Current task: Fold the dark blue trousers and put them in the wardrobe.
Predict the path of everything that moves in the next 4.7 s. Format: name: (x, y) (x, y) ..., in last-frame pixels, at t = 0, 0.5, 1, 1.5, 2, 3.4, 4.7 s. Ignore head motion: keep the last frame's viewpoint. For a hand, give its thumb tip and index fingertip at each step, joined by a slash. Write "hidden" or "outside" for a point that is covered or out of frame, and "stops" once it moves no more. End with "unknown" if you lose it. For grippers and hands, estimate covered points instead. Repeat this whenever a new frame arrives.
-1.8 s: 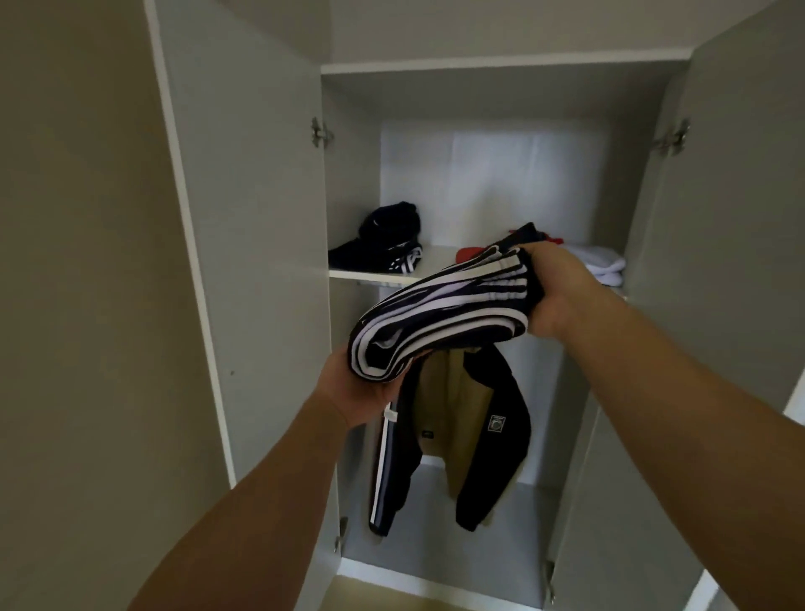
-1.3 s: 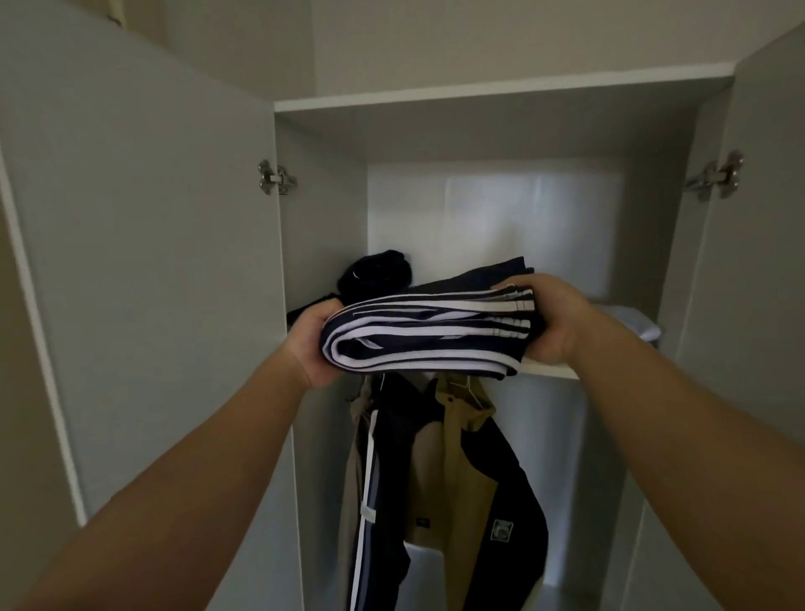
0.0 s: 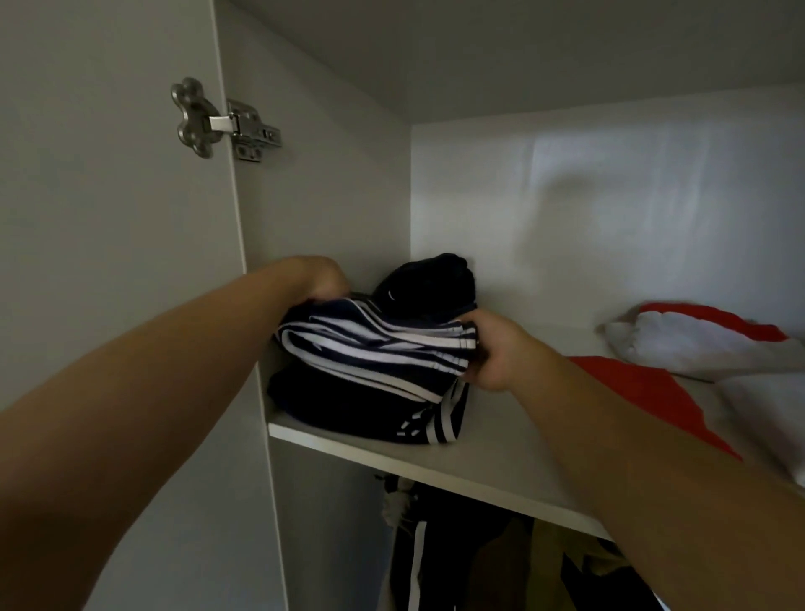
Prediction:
dark blue trousers with white stripes: (381, 343) (373, 360) (366, 374) (387, 372) (408, 359) stops
folded red garment: (648, 397) (648, 397) (648, 397) (648, 397) (646, 437) outside (774, 387)
folded white garment: (770, 416) (770, 416) (770, 416) (770, 416) (770, 416) (770, 416) (780, 455)
left hand: (341, 300)/(333, 311) (403, 335)/(380, 332) (400, 352)/(380, 340) (401, 350)/(381, 344) (587, 379)/(564, 373) outside (715, 372)/(665, 374)
right hand: (445, 333)/(429, 334) (446, 346)/(444, 353) (408, 336)/(422, 341) (442, 339)/(443, 350) (663, 377)/(661, 368) outside outside

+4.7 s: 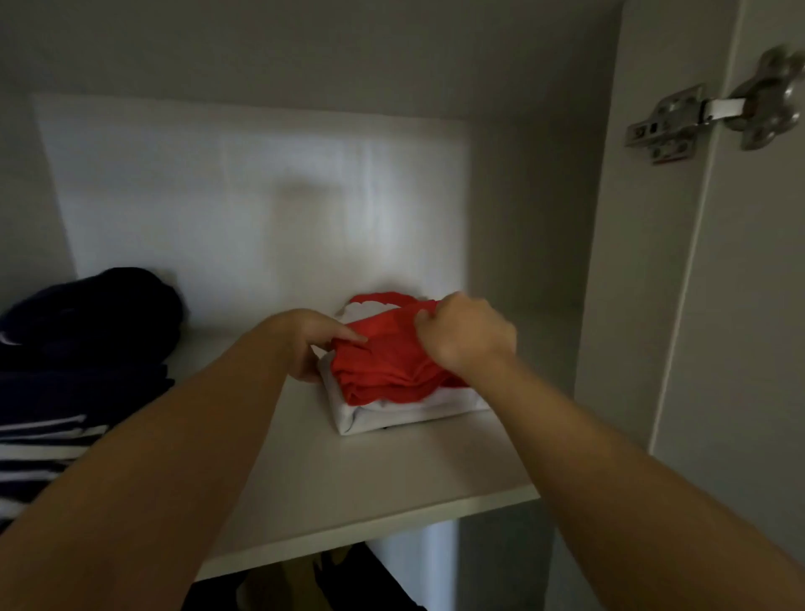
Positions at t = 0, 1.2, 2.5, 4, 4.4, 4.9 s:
folded red garment: (396, 355) (395, 281) (392, 294) (425, 352) (409, 354) (400, 364)
folded white garment: (402, 411) (403, 329) (395, 310) (430, 482) (435, 446) (425, 435)
pale folded garment with red trim: (375, 306) hidden (393, 334) (413, 546) (437, 506) (467, 532)
left hand: (373, 350)/(351, 359) (357, 269)/(355, 278) (358, 296)/(360, 298) (360, 306)/(370, 344) (378, 315)/(362, 301) (362, 331)/(346, 323)
right hand: (422, 310)/(438, 324) (435, 273)/(433, 276) (428, 299)/(435, 307) (487, 309)/(522, 307) (422, 322)/(427, 310) (423, 324)/(422, 326)

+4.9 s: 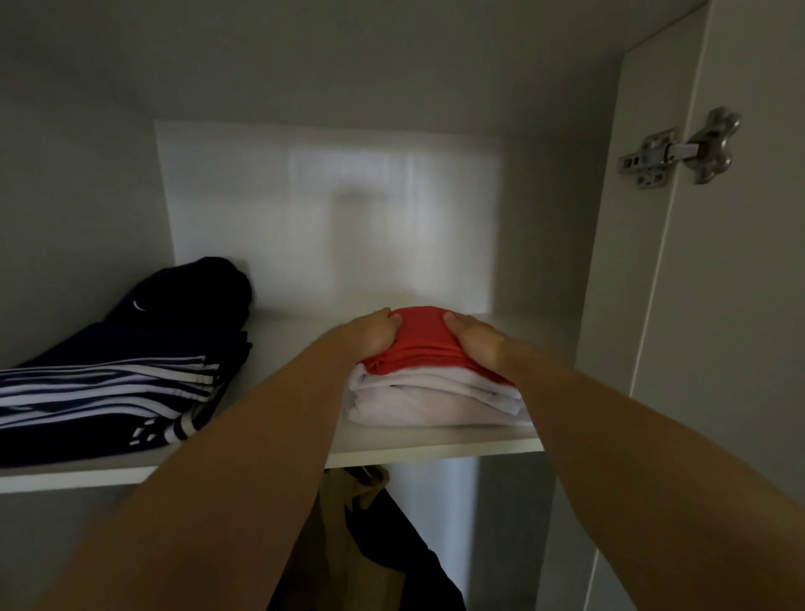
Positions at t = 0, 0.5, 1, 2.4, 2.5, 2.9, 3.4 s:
dark blue trousers with white stripes: (119, 375) (119, 375) (119, 375) (277, 355) (278, 355) (264, 358) (263, 369)
folded black garment with white logo: (94, 437) (94, 437) (94, 437) (263, 419) (262, 420) (256, 420) (244, 422)
folded red garment: (425, 343) (430, 331) (490, 325) stops
folded white garment: (434, 382) (455, 388) stops
left hand: (396, 315)/(384, 309) (394, 313)/(405, 327) (368, 297)/(361, 321) (223, 348)/(217, 375) (222, 350)/(216, 372) (187, 356)/(192, 364) (281, 585)/(278, 593)
right hand: (445, 311)/(446, 315) (433, 319)/(432, 307) (442, 308)/(435, 292) (289, 356)/(301, 376) (297, 365)/(303, 378) (296, 365)/(302, 358) (297, 574)/(300, 574)

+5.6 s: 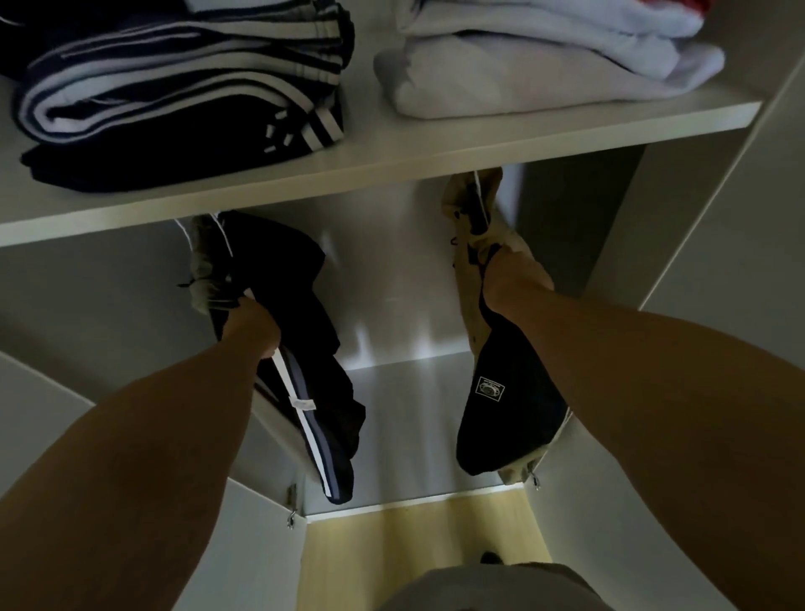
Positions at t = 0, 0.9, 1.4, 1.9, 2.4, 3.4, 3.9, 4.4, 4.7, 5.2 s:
tan and black jacket: (506, 340) (489, 332) (502, 336) (494, 337) (455, 355) outside stops
black jacket with white sleeve stripe: (287, 346) hidden hidden (373, 343) (343, 365) (289, 606) stops
white wardrobe door with black knob: (239, 535) (239, 535) (239, 535) (239, 535) (239, 535) outside outside outside outside outside
right hand: (493, 270)/(498, 268) (485, 272)/(486, 272) (498, 267)/(500, 267) (497, 276)/(499, 268) (427, 270)/(436, 271) unknown

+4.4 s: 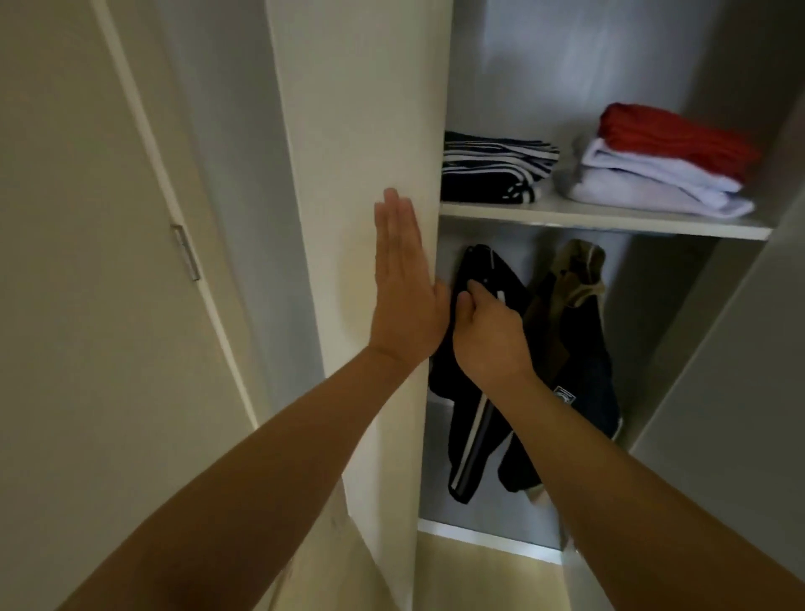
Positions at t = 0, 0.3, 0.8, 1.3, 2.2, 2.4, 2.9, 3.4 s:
white wardrobe door with black knob: (371, 277) (400, 248) (397, 230) (414, 224) stops
white wardrobe door with black knob: (736, 403) (736, 403) (736, 403) (736, 403) (729, 294) (670, 278) (672, 270) (662, 268)
left hand: (428, 270)/(393, 204) (521, 243)/(491, 189) (507, 230)/(500, 174) (693, 349)/(737, 313) (688, 326)/(690, 255) (594, 304)/(581, 241) (485, 272)/(475, 229) (477, 265)/(467, 227)
right hand: (463, 296)/(455, 301) (572, 273)/(568, 272) (642, 274)/(653, 264) outside (746, 362)/(764, 329) (642, 320)/(645, 282) (551, 276)/(551, 215) (538, 256)/(539, 205)

